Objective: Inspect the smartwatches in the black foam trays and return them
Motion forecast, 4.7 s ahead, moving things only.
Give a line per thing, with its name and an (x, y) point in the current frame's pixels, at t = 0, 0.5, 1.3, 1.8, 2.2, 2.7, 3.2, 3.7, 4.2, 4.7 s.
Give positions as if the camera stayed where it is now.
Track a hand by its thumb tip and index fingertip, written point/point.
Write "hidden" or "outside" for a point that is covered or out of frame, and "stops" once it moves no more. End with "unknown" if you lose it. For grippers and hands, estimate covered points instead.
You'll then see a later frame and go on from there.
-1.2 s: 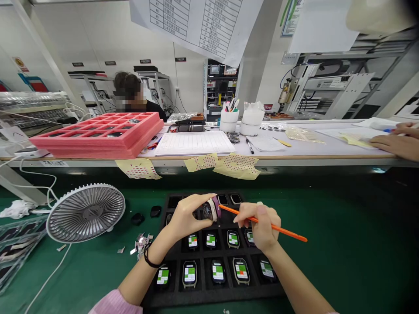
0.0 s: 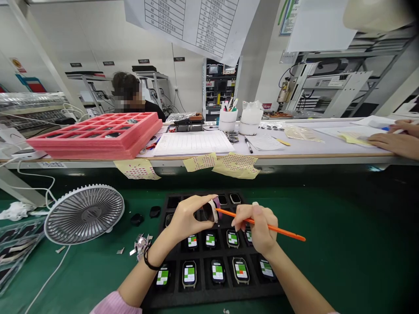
orange stick tool: (261, 224) (264, 216) (233, 205) (237, 201) (233, 200) (237, 210) (224, 225) (228, 228) (218, 240) (213, 234)
pale gold smartwatch: (210, 211) (210, 208) (210, 202) (202, 195) (203, 201) (208, 217) stops
purple smartwatch: (217, 205) (217, 206) (219, 201) (220, 198) (221, 202) (226, 217) stops
left hand: (207, 217)/(218, 197) (205, 214)/(216, 195) (213, 211)/(211, 195) (207, 203)/(201, 187) (204, 194)/(203, 195) (206, 210)/(205, 211) (192, 237)/(191, 234) (200, 242)/(197, 232) (196, 252)/(197, 234) (193, 244)/(194, 226)
right hand: (254, 207)/(230, 229) (258, 203)/(237, 218) (214, 202)/(227, 204) (220, 194)/(232, 200) (219, 192)/(230, 201) (224, 203)/(231, 213) (215, 221)/(218, 227) (219, 225)/(222, 230) (212, 240)/(215, 241) (205, 232)/(204, 233)

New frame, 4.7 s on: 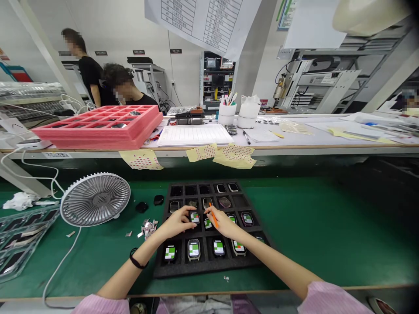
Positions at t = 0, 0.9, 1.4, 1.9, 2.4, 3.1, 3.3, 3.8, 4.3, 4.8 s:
orange stick tool: (214, 216) (229, 183) stops
black smartwatch: (194, 218) (206, 186) (205, 186) (205, 187) (205, 186) (204, 183) stops
black smartwatch: (208, 222) (216, 188) stops
left hand: (197, 224)/(197, 210) (208, 180)/(208, 179) (208, 183)/(207, 181) (208, 180)/(207, 180) (207, 179)/(207, 181) (205, 180)/(205, 175) (208, 184)/(204, 175) (203, 178)/(203, 175) (204, 178)/(204, 175) (207, 184)/(203, 176)
right hand: (207, 215)/(206, 215) (217, 188)/(214, 180) (220, 182)/(216, 183) (218, 188)/(214, 183) (219, 187)/(216, 183) (220, 184)/(215, 182) (219, 187)/(215, 182) (218, 191)/(215, 182) (218, 186)/(215, 183) (218, 193)/(213, 183)

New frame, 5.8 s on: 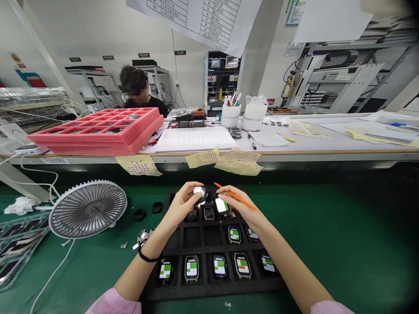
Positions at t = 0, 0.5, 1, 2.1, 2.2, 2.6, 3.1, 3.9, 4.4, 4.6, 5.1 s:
black smartwatch: (200, 195) (199, 200) (201, 191) (199, 192) (198, 193) (195, 199) (202, 191) (195, 198) (199, 198) (206, 197) (206, 204)
left hand: (204, 192)/(203, 187) (201, 188)/(203, 192) (205, 195)/(201, 182) (206, 197)/(202, 185) (205, 195)/(201, 186) (200, 186)/(199, 193) (203, 195)/(203, 181) (200, 186)/(201, 191) (202, 188)/(204, 191) (213, 210)/(209, 187) (210, 210)/(214, 196)
right hand: (220, 196)/(217, 195) (220, 195)/(216, 196) (219, 206)/(215, 193) (221, 205)/(217, 191) (220, 206)/(217, 192) (221, 198)/(216, 193) (220, 206)/(216, 190) (220, 201)/(217, 191) (222, 194)/(216, 191) (222, 193)/(215, 191) (215, 200)/(210, 191)

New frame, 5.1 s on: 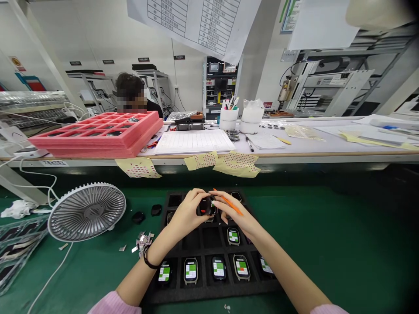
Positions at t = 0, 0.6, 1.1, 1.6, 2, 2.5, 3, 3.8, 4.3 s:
orange stick tool: (229, 203) (236, 208) (235, 212) (263, 223) (261, 223) (259, 221) (258, 222) (236, 205) (237, 204)
black smartwatch: (205, 206) (208, 214) (208, 215) (206, 211) (206, 211) (208, 213) (208, 213) (207, 208) (208, 209)
left hand: (209, 212)/(213, 198) (217, 221)/(221, 203) (216, 220)/(222, 203) (215, 217)/(215, 196) (215, 217)/(215, 196) (215, 218)/(218, 197) (217, 218)/(219, 198) (218, 214)/(215, 192) (217, 214)/(219, 197)
right hand: (214, 201)/(209, 193) (216, 215)/(208, 201) (213, 219)/(205, 201) (255, 209)/(236, 219) (251, 204)/(232, 217) (248, 203)/(232, 219) (247, 205)/(231, 220) (215, 206)/(232, 207) (217, 205)/(234, 207)

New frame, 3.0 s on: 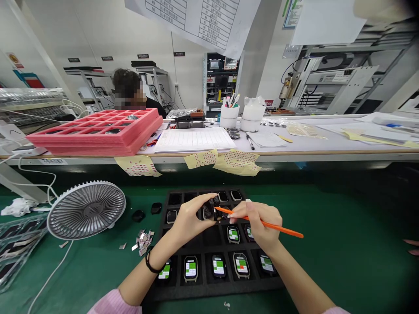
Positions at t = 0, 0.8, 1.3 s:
orange stick tool: (259, 222) (236, 204) (237, 203)
right hand: (248, 204)/(231, 219) (215, 205)/(232, 206) (217, 204)/(234, 206)

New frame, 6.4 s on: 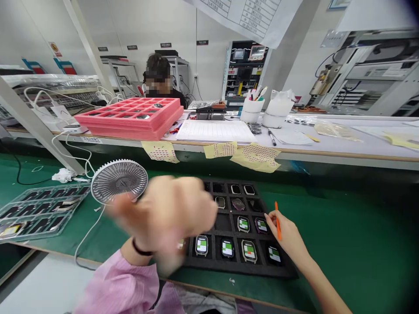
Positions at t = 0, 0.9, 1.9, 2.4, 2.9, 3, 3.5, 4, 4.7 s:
orange stick tool: (278, 222) (273, 223) (247, 182) (250, 183) (248, 185) (249, 184) (252, 185) (250, 185) (249, 185)
silver smartwatch: (243, 224) (245, 219) (219, 181) (220, 182) (220, 181) (220, 181) (221, 182) (219, 179) (221, 182)
dark purple smartwatch: (261, 225) (260, 224) (234, 182) (235, 185) (233, 186) (233, 185) (237, 188) (234, 185) (233, 186)
left hand: (187, 165)/(227, 196) (242, 230)/(247, 216) (221, 178)/(223, 174) (224, 180)/(224, 176) (221, 176)/(224, 175) (222, 177)/(224, 175) (219, 176)/(225, 177) (223, 184)/(222, 173) (224, 183)/(225, 177)
right hand: (266, 215)/(270, 223) (261, 214)/(254, 215) (233, 186)/(232, 176) (238, 181)/(233, 178) (235, 184)/(232, 179) (236, 184)/(232, 179) (238, 184)/(234, 181) (235, 185)/(232, 179) (234, 188)/(232, 180)

